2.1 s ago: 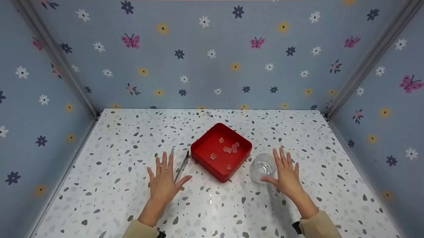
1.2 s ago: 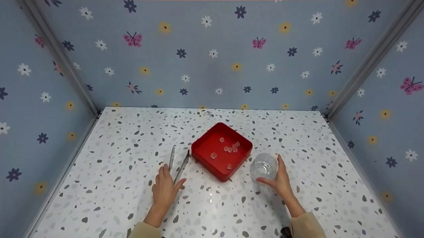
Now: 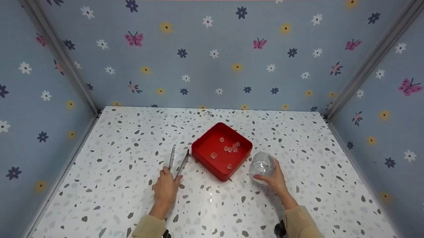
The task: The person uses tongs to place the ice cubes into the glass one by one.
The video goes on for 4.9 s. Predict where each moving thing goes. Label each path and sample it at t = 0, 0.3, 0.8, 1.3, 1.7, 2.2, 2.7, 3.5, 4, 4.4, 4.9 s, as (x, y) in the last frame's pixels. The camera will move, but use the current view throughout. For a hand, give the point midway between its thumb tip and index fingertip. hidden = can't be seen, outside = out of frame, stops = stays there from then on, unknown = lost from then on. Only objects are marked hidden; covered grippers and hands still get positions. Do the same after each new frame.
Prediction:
metal tongs: (172, 175) (172, 174) (171, 172) (170, 170) (176, 167) (186, 163) (195, 159) (199, 159) stops
clear drinking glass: (263, 167) (263, 168) (263, 168) (260, 171) (258, 174) (254, 179) (248, 180) (244, 182) stops
left hand: (170, 170) (169, 170) (166, 168) (169, 163) (176, 159) (187, 155) (194, 151) (198, 154) stops
right hand: (258, 163) (258, 163) (258, 164) (256, 166) (253, 169) (249, 172) (243, 175) stops

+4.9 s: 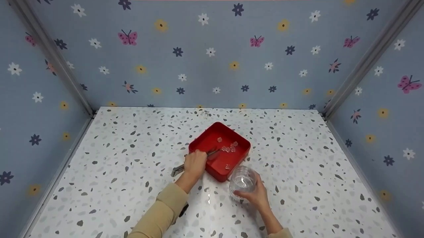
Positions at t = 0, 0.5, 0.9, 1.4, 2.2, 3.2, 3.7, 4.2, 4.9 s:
metal tongs: (197, 161) (198, 161) (197, 161) (199, 163) (208, 169) (218, 179) (219, 178) (215, 174) (209, 168)
left hand: (197, 155) (198, 157) (200, 157) (202, 158) (210, 164) (221, 174) (222, 173) (219, 168) (210, 163)

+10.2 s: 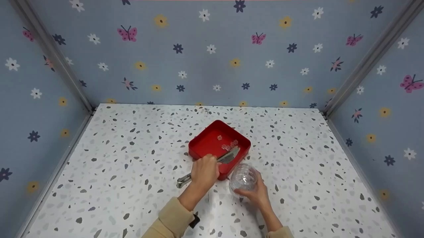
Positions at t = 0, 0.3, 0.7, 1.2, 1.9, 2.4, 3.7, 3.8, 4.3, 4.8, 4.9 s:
metal tongs: (209, 166) (211, 167) (214, 170) (218, 174) (221, 174) (217, 171) (207, 157) (206, 156) (204, 152) (204, 148) (203, 147)
left hand: (212, 161) (215, 162) (219, 164) (223, 168) (224, 168) (221, 164) (209, 151) (208, 151) (206, 146) (204, 142) (204, 141)

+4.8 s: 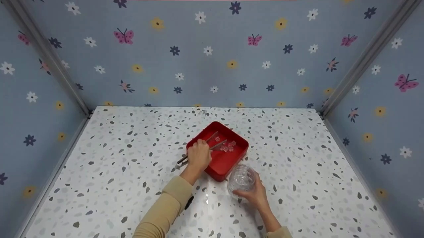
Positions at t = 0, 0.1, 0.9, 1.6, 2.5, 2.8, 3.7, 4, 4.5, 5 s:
metal tongs: (201, 149) (201, 149) (202, 150) (202, 149) (202, 149) (203, 149) (204, 149) (205, 149) (204, 152) (207, 161)
left hand: (202, 144) (202, 143) (202, 142) (203, 142) (202, 142) (203, 143) (205, 143) (207, 143) (207, 146) (211, 156)

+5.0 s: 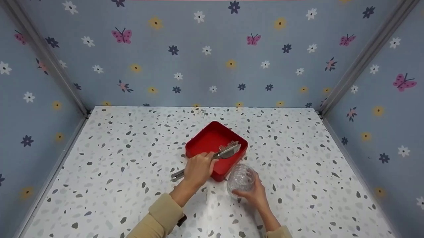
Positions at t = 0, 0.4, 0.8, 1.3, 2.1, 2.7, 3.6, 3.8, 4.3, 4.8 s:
metal tongs: (207, 161) (208, 168) (211, 174) (211, 175) (203, 169) (195, 162) (196, 154) (197, 154) (201, 153) (203, 154)
left hand: (210, 155) (212, 162) (214, 168) (215, 169) (206, 162) (197, 155) (196, 148) (198, 148) (202, 148) (202, 149)

